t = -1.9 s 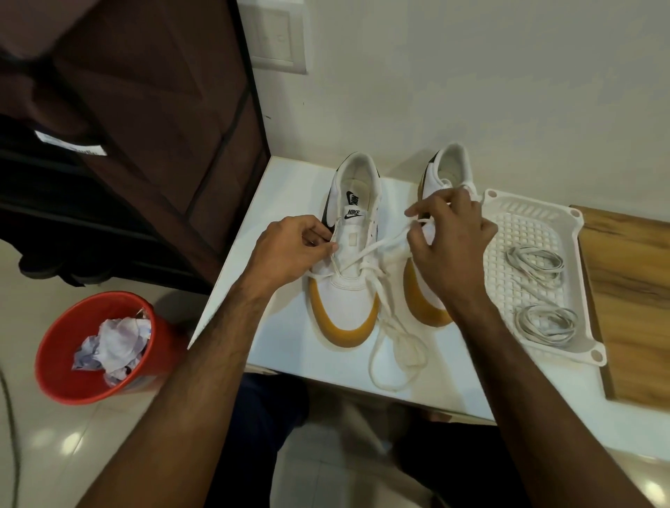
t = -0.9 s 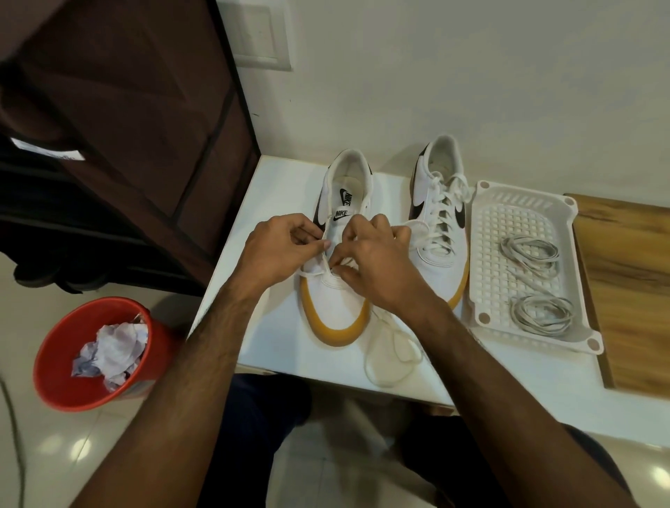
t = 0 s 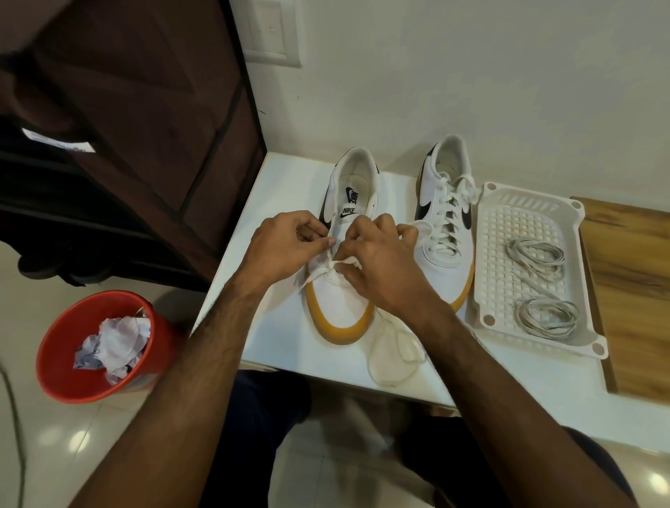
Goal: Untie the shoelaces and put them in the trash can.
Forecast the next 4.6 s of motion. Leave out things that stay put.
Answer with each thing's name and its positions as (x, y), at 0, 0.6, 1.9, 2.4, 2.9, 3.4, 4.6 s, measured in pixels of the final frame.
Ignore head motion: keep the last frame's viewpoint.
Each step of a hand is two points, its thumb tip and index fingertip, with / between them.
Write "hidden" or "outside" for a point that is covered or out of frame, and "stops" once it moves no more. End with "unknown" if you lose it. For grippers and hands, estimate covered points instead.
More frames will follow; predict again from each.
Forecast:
flat white shoelace: (382, 316) (385, 306) (386, 316) (390, 294) (392, 305) (391, 311) (357, 264)
left hand: (336, 239)/(325, 233) (336, 238)/(326, 232) (339, 234)/(324, 244) (366, 275)/(368, 259) (361, 255)/(362, 248) (376, 284)/(368, 257) (371, 274)/(369, 244)
right hand: (338, 263)/(339, 254) (380, 236)/(375, 224) (364, 236)/(366, 243) (449, 229)/(432, 226) (371, 268)/(374, 262) (370, 257)/(372, 258) (350, 257)/(352, 263)

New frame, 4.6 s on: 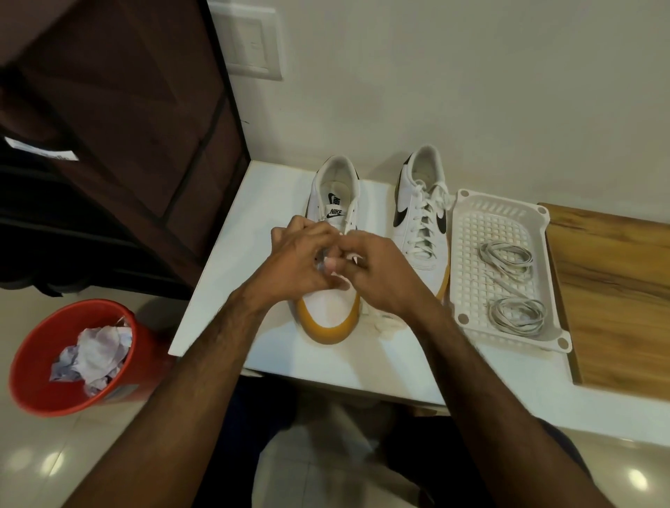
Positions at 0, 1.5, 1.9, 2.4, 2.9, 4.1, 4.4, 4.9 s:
flat white shoelace: (337, 267) (346, 248) (385, 269) (350, 262) (355, 254) (337, 249) (334, 229) (345, 260)
left hand: (351, 277)/(349, 248) (351, 291)/(346, 247) (346, 262)/(346, 252) (321, 242)/(324, 241) (326, 245)/(325, 246) (333, 273)/(335, 217) (327, 262)/(334, 239) (326, 268)/(327, 251)
right hand: (330, 261)/(332, 266) (338, 226)/(338, 232) (389, 213)/(402, 232) (343, 280)/(360, 273) (354, 260)/(367, 273) (336, 247)/(326, 246) (336, 228)/(328, 225) (336, 269)/(346, 257)

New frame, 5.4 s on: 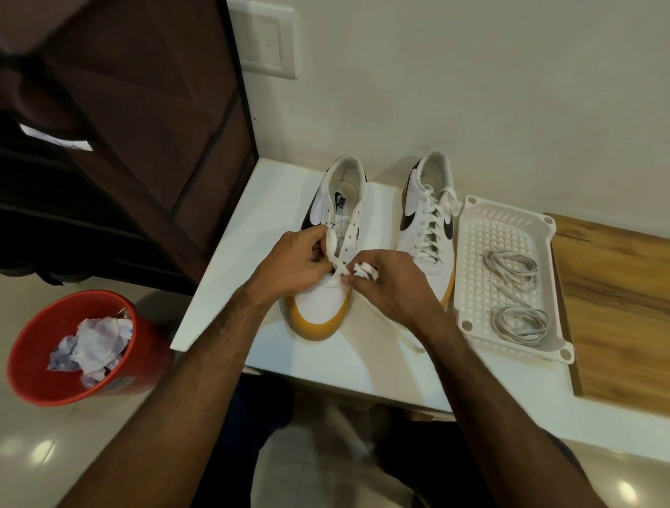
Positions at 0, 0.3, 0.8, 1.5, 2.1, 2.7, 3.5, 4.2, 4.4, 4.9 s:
flat white shoelace: (344, 266) (343, 266) (344, 267) (340, 259) (361, 193) outside hidden outside outside outside
left hand: (330, 265)/(331, 251) (328, 257)/(327, 250) (330, 257)/(324, 250) (323, 238)/(314, 233) (344, 181)/(373, 168) (323, 28)/(339, 86) unknown
right hand: (344, 274)/(350, 276) (340, 273)/(352, 272) (339, 275)/(352, 260) (336, 270)/(336, 255) (371, 85)/(336, 100) unknown

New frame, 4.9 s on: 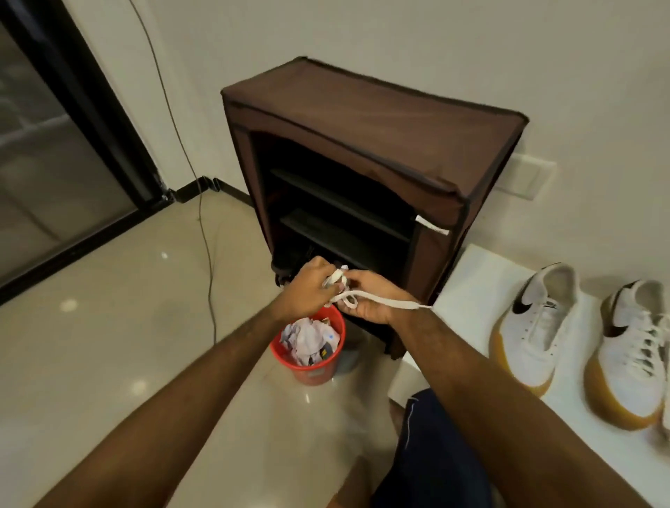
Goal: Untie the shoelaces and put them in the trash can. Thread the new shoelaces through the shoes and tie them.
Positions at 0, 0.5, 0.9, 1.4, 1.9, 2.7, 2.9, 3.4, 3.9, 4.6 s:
white sneaker with gum sole: (535, 328) (535, 328) (535, 328) (535, 328) (540, 332) (544, 358) (546, 364) stops
flat white shoelace: (347, 293) (305, 313) (308, 317) (312, 321) (316, 326) stops
off-white shoelace: outside outside outside outside outside outside outside outside outside (612, 443)
left hand: (343, 284)/(333, 291) (288, 318)/(286, 317) (330, 320)/(332, 299) (514, 335)/(516, 316) (581, 377)/(534, 306) (629, 411)/(635, 368) outside outside outside (604, 468)/(603, 455)
right hand: (339, 277)/(331, 284) (313, 304)/(308, 306) (355, 313)/(348, 295) (550, 343)/(538, 318) (567, 340)/(580, 305) outside/(659, 390) outside outside outside (638, 413)/(623, 414)

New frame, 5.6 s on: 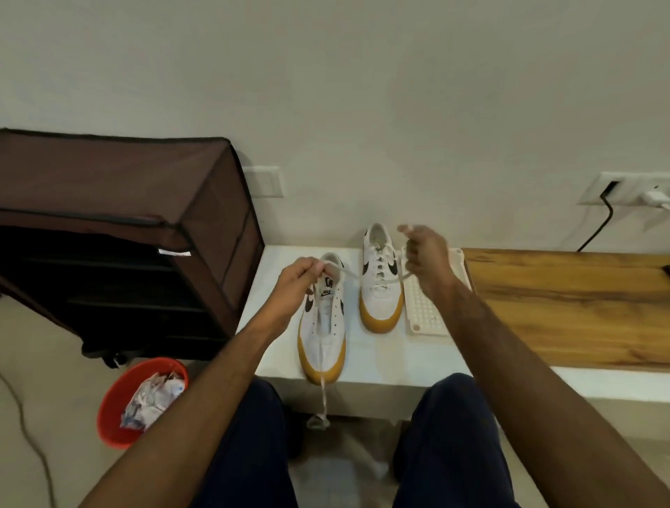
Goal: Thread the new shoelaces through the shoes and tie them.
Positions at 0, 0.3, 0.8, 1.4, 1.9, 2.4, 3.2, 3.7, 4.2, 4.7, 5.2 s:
off-white shoelace: (351, 274) (322, 267) (375, 190) (398, 287) (412, 288) (377, 332) (406, 313) stops
left hand: (320, 264)/(331, 277) (320, 209)/(333, 216) (321, 214)/(326, 227) (335, 291)/(339, 297) (352, 280)/(356, 282) (314, 326)/(321, 319) (333, 338)/(329, 325) (310, 329)/(320, 319) (311, 331)/(317, 319) (309, 333)/(315, 320) (314, 339)/(315, 321)
right hand: (408, 233)/(402, 231) (308, 294)/(310, 304) (397, 178)/(419, 187) (395, 251)/(402, 248) (447, 172)/(434, 167) (354, 297)/(354, 297) (344, 335)/(345, 335) (324, 327)/(323, 325) (326, 328)/(319, 320) (324, 329)/(318, 327) (321, 328)/(317, 329)

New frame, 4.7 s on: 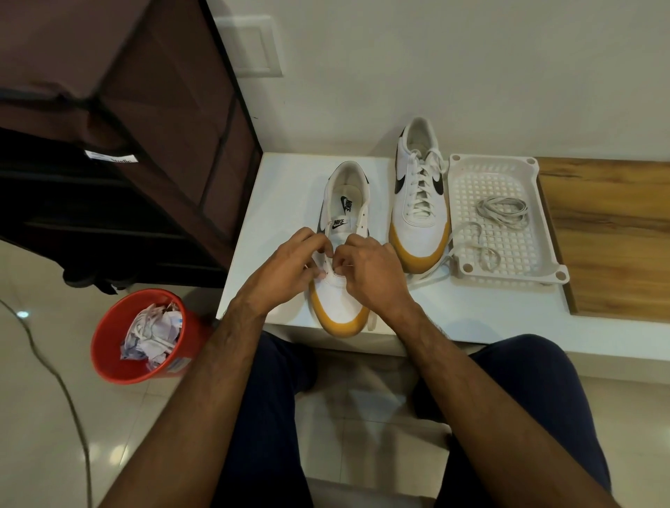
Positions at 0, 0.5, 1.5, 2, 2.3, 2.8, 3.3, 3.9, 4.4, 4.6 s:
off-white shoelace: (452, 253) (454, 253) (448, 259) (374, 278) (344, 277) (275, 240) (375, 278) (368, 275) (369, 220) (385, 214)
left hand: (323, 272)/(331, 257) (329, 280)/(331, 258) (317, 257)/(313, 253) (324, 268)/(321, 267) (305, 244)/(303, 250) (191, 191)/(186, 189) (314, 243)/(316, 227) (367, 280)/(366, 259) (321, 234)/(327, 245) (289, 236)/(296, 236)
right hand: (344, 268)/(335, 266) (339, 267)/(334, 268) (321, 266)/(321, 264) (344, 152)/(343, 149) (333, 257)/(335, 255) (337, 249)/(337, 252) (394, 273)/(388, 265) (377, 286)/(369, 270) (451, 201)/(451, 221) (508, 180)/(499, 200)

